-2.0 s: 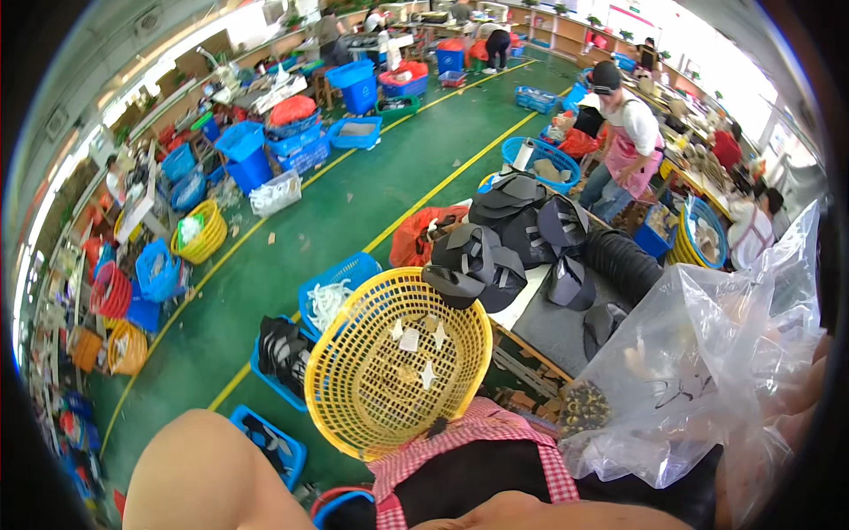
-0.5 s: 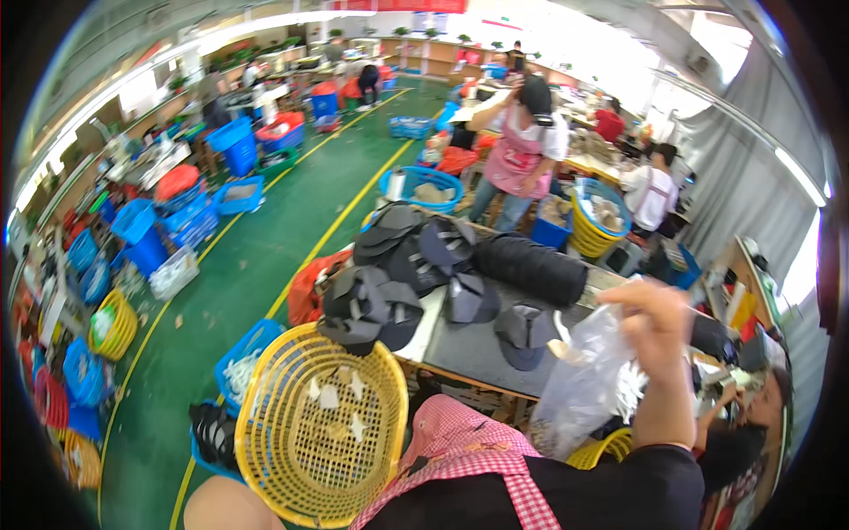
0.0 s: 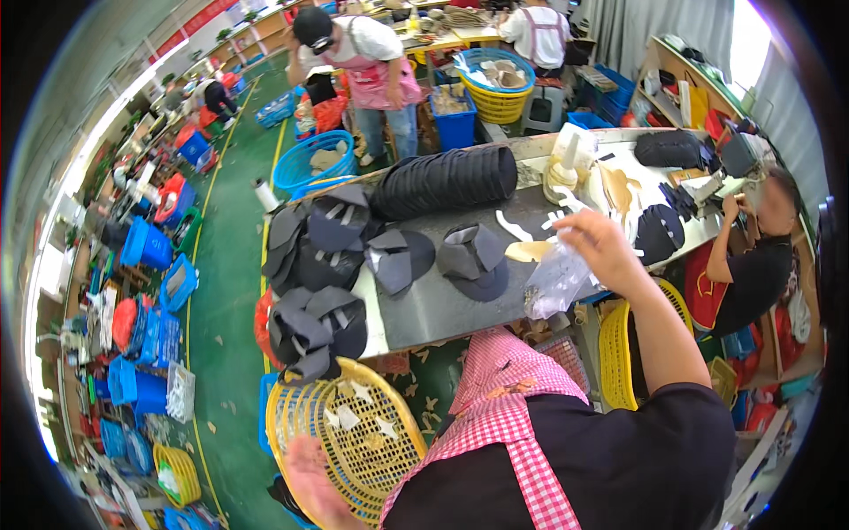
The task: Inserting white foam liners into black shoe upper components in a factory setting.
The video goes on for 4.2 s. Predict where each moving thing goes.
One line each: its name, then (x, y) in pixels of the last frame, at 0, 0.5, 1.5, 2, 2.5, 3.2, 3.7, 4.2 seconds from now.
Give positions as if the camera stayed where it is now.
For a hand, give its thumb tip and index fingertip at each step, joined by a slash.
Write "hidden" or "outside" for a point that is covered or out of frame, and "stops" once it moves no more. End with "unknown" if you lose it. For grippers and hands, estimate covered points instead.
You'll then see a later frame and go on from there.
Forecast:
clear plastic bag: (557, 278) (574, 182) (560, 230) (561, 237) (542, 210) (582, 340) hidden hidden
left hand: (306, 478)/(292, 444) (429, 407)/(427, 404) (423, 438)/(427, 433) (468, 361)/(471, 358) (548, 233)/(528, 182) (573, 365)/(584, 336) (510, 379)/(501, 361) (489, 367)/(490, 356)
right hand: (562, 239)/(557, 230) (591, 183)/(584, 171) (597, 265)/(592, 248) (592, 264)/(613, 245) (553, 186)/(541, 161) (579, 351)/(591, 328) (548, 296)/(552, 286) (538, 292)/(540, 277)

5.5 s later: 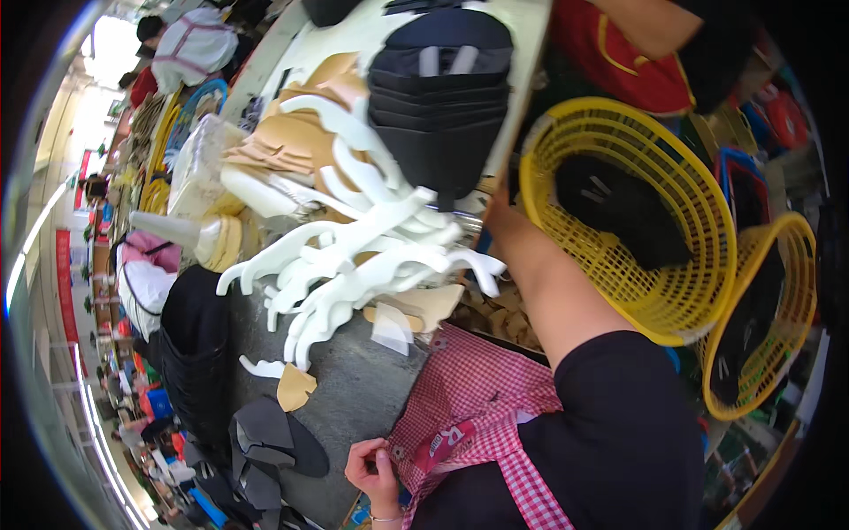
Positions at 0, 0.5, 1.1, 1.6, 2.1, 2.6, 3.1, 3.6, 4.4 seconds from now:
tan cardboard piece: (295, 387) (295, 387) (295, 387) (297, 387) (416, 407) hidden hidden hidden hidden
curved white foam strip: (261, 368) (261, 368) (261, 368) (261, 368) (261, 368) (268, 385) (280, 376) (253, 393) (253, 454)
black shoe upper: (276, 437) (276, 437) (276, 437) (276, 437) (276, 437) (276, 437) (283, 461) (326, 438) (342, 464)
left hand: (381, 451)/(381, 445) (406, 462)/(401, 452) (327, 485)/(315, 479) (310, 483)/(277, 477) (326, 482)/(306, 474) (317, 476)/(296, 468) (280, 479)/(262, 478) (295, 437)/(286, 433) (294, 440)/(278, 431)
right hand: (469, 178)/(475, 164) (507, 254)/(489, 229) (477, 415)/(470, 400) (305, 380)/(277, 373) (408, 406)/(403, 398) (302, 413)/(281, 403) (298, 389)/(284, 374) (260, 420)/(255, 417) (269, 465)/(267, 460)

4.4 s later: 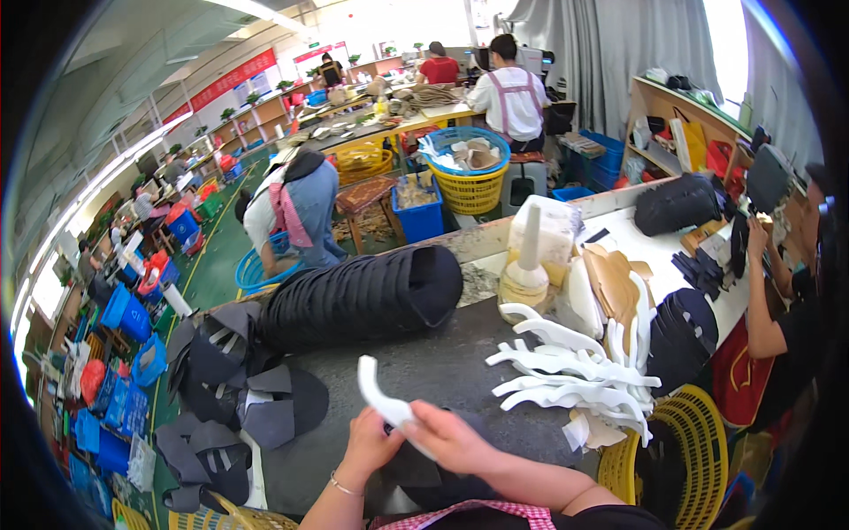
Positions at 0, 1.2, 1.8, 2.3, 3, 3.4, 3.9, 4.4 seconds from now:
curved white foam strip: (390, 407) (406, 418) (382, 408) (394, 447) (407, 440) (409, 444) (418, 449) (422, 448)
black shoe upper: (431, 477) (441, 474) (458, 466) (436, 464) (443, 470) (439, 471) (453, 469) (454, 467)
left hand: (407, 427)/(401, 408) (394, 473)/(385, 437) (423, 444)/(406, 417) (403, 425)/(404, 411) (415, 443)/(423, 426) (414, 451)/(421, 439) (426, 462)/(423, 443) (427, 457)/(438, 433)
right hand: (405, 429)/(396, 422) (426, 438)/(417, 436) (403, 418)/(393, 411) (429, 445)/(429, 439) (429, 444)/(442, 435) (429, 449)/(448, 436) (459, 450)/(464, 437) (450, 434)/(454, 429)

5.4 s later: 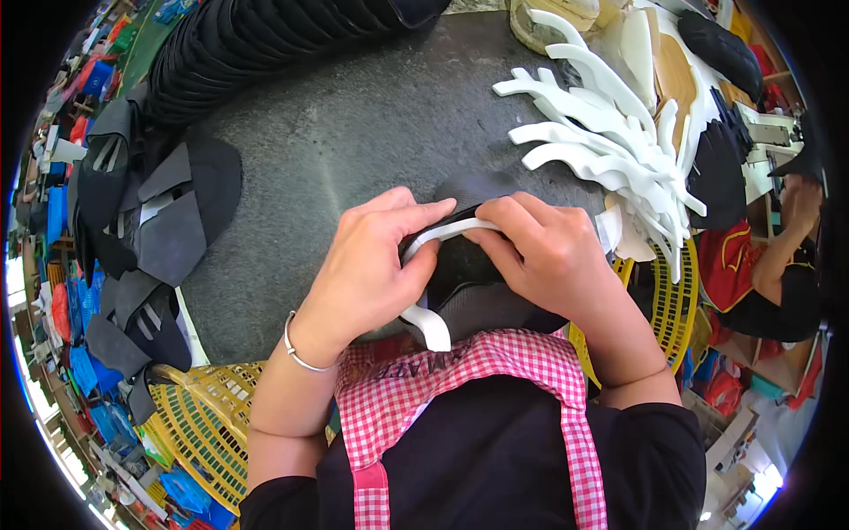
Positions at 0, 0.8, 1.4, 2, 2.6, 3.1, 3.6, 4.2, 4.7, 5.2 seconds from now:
curved white foam strip: (419, 246) (429, 234) (410, 292) (372, 134) (352, 198) (359, 194) (367, 183) (347, 215) hidden hidden
black shoe upper: (471, 272) (473, 263) (466, 248) (461, 232) (382, 261) (395, 261) (404, 247) (421, 199) (419, 131) (427, 141)
left hand: (427, 245)/(450, 207) (442, 233)/(451, 200) (420, 198)/(445, 173) (432, 188)/(311, 135) (326, 225)/(351, 174) (348, 226)/(368, 174) (359, 200)/(364, 172) (327, 133)/(326, 93) (330, 142)/(338, 135) (344, 100)/(374, 117)
right hand: (484, 237)/(492, 226) (493, 230)/(505, 224) (481, 195)/(494, 194) (408, 115)/(364, 87) (383, 188)/(374, 172) (388, 179)/(387, 167) (402, 165)/(396, 156) (466, 112)/(386, 86) (363, 134)/(366, 109) (413, 164)/(384, 154)

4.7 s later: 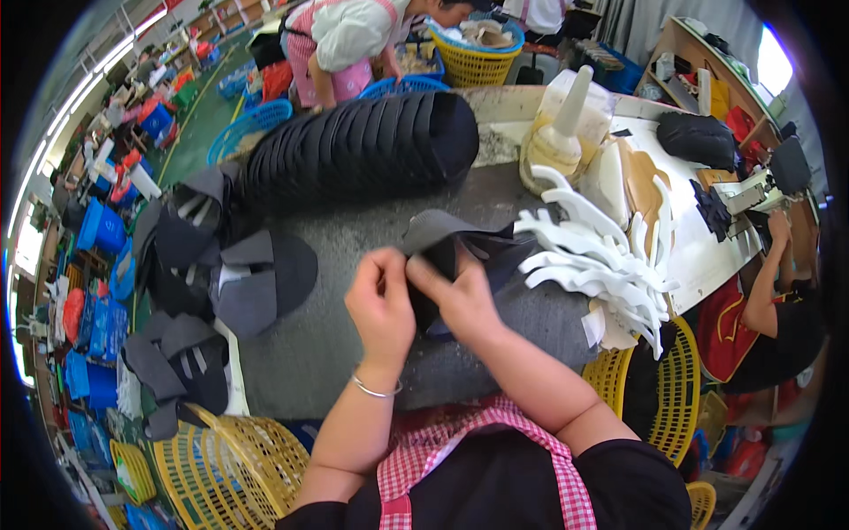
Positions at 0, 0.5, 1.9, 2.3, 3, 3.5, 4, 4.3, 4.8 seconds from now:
black shoe upper: (454, 258) (458, 266) (467, 263) (473, 246) (405, 280) (426, 320) (432, 293) (439, 279) (455, 276)
left hand: (395, 259)/(400, 255) (401, 230)/(420, 244) (425, 222)/(442, 233) (454, 291)/(439, 267) (359, 212)/(385, 223) (412, 232)/(409, 243) (400, 284)/(431, 256) (409, 292)/(429, 247) (425, 313)/(446, 278)
right hand: (419, 257)/(419, 240) (450, 280)/(430, 272) (446, 318)/(440, 287) (479, 262)/(472, 226) (431, 294)/(415, 270) (431, 326)/(421, 294) (462, 279)/(443, 243) (453, 275)/(440, 244) (449, 287)/(445, 248)

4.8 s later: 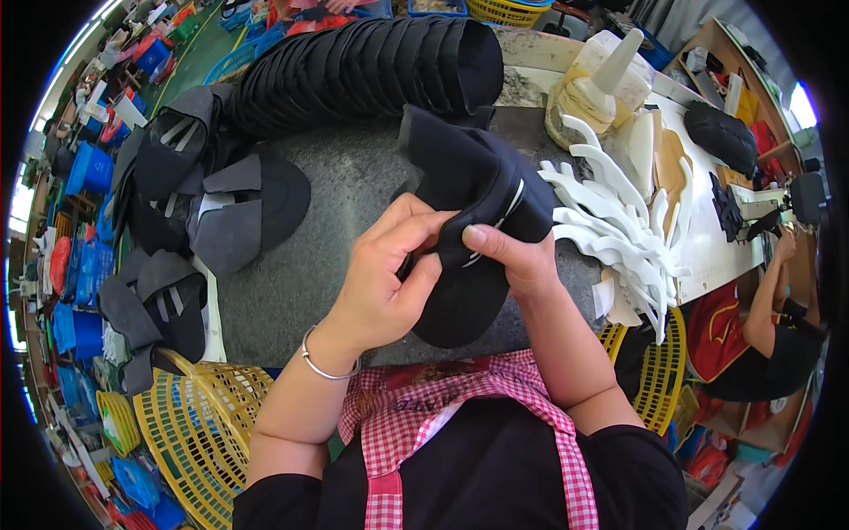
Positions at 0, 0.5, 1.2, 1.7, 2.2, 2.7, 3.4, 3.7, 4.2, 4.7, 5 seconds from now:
black shoe upper: (475, 219) (464, 224) (490, 172) (483, 205) (486, 178) (507, 178) (507, 198) (498, 203) (505, 193) (490, 227) (480, 222)
left hand: (434, 259)/(466, 220) (458, 256)/(450, 239) (464, 210)/(457, 183) (465, 239)/(456, 221) (430, 235)/(428, 216) (481, 215)/(476, 164) (489, 242)/(472, 215) (478, 273)/(469, 249) (460, 230)/(449, 189) (433, 193)/(449, 209) (425, 185)/(449, 196)
right hand: (468, 231)/(466, 186) (534, 191)/(468, 175) (516, 192)/(508, 152) (565, 179)/(489, 154) (542, 186)/(508, 163) (531, 197)/(514, 168) (560, 202)/(508, 169) (549, 156)/(490, 159) (483, 222)/(475, 190) (472, 274)/(470, 230) (480, 261)/(469, 220)

